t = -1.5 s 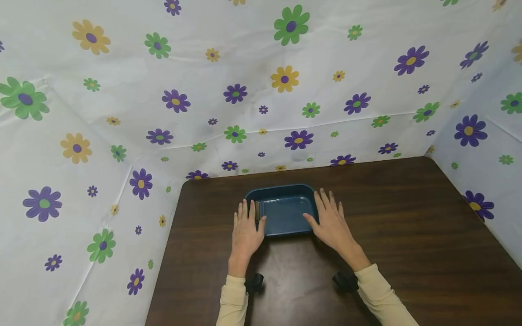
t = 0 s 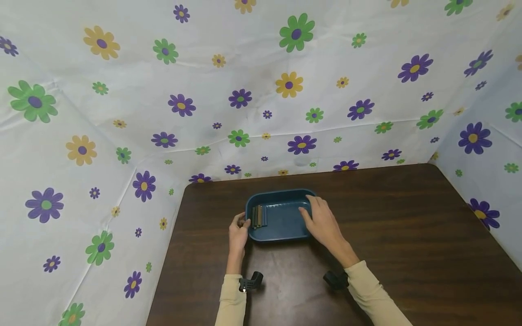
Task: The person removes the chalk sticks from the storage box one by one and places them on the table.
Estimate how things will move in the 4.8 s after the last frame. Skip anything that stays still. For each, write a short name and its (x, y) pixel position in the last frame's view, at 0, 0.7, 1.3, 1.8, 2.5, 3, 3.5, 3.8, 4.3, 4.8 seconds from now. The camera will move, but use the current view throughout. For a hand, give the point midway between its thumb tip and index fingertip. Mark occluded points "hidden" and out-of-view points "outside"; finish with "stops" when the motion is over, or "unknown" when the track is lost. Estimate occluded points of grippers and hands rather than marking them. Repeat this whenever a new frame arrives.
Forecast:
right hand: (304, 203) (292, 202) (281, 204) (274, 206) (268, 214) (266, 214) stops

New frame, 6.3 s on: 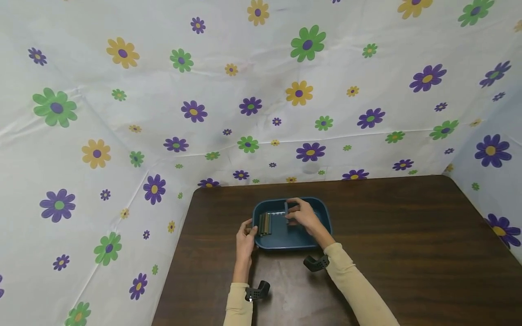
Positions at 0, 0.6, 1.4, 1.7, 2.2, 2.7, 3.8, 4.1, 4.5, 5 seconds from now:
blue chalk stick: (286, 213) (300, 209) (322, 205) (331, 207) (344, 213) (348, 219) (353, 221) stops
right hand: (287, 210) (302, 205) (323, 201) (332, 202) (346, 208) (352, 214) (355, 218) (355, 216) (354, 203) (340, 201)

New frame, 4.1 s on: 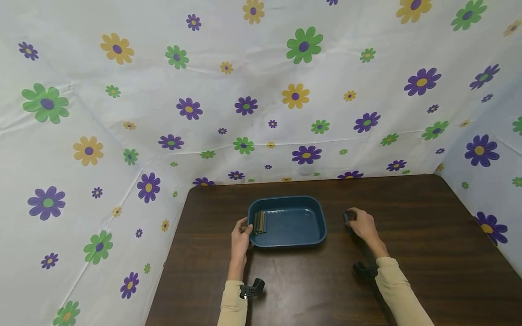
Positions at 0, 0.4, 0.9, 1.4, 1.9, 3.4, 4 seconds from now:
right hand: (350, 218) (348, 205) (334, 203) (323, 204) (313, 207) (292, 211) (282, 215)

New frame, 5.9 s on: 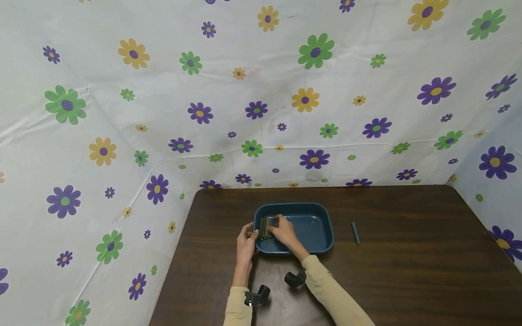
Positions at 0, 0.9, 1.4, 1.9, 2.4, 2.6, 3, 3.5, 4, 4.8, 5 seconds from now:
blue chalk stick: (271, 227) (269, 228) (269, 228) (269, 228) (269, 227) (271, 224) (276, 218) (287, 214) (300, 215) (322, 212) (327, 214)
right hand: (270, 224) (268, 227) (268, 226) (267, 227) (269, 225) (270, 223) (275, 217) (287, 211) (300, 210) (322, 208) (328, 210)

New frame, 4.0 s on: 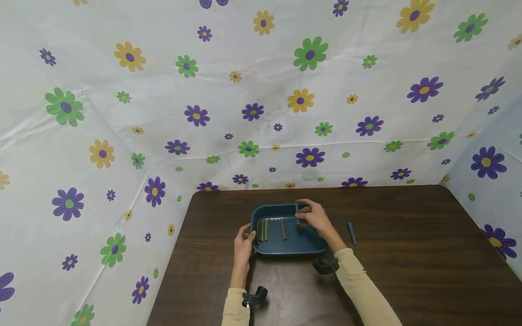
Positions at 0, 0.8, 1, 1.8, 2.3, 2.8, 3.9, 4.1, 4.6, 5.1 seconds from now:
blue chalk stick: (297, 214) (318, 211) (324, 213) (346, 218) (356, 227) (356, 232) stops
right hand: (297, 209) (318, 207) (324, 209) (348, 214) (358, 224) (359, 227) (364, 224) (363, 222) (354, 214) (342, 211)

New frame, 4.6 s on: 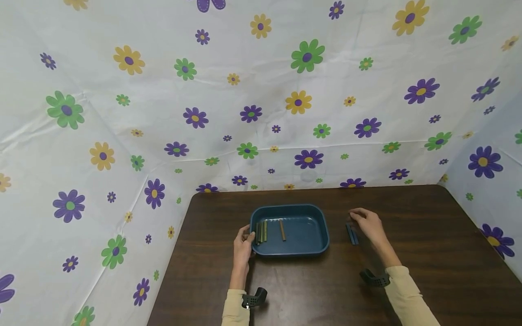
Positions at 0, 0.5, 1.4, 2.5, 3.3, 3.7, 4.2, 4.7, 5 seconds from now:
brown chalk stick: (283, 230) (283, 230) (283, 230) (283, 230) (283, 230) (283, 230) (280, 231) (269, 230) (266, 231)
right hand: (353, 214) (341, 211) (321, 218) (306, 221) (295, 225) (289, 225) (279, 224) (270, 226) (265, 227)

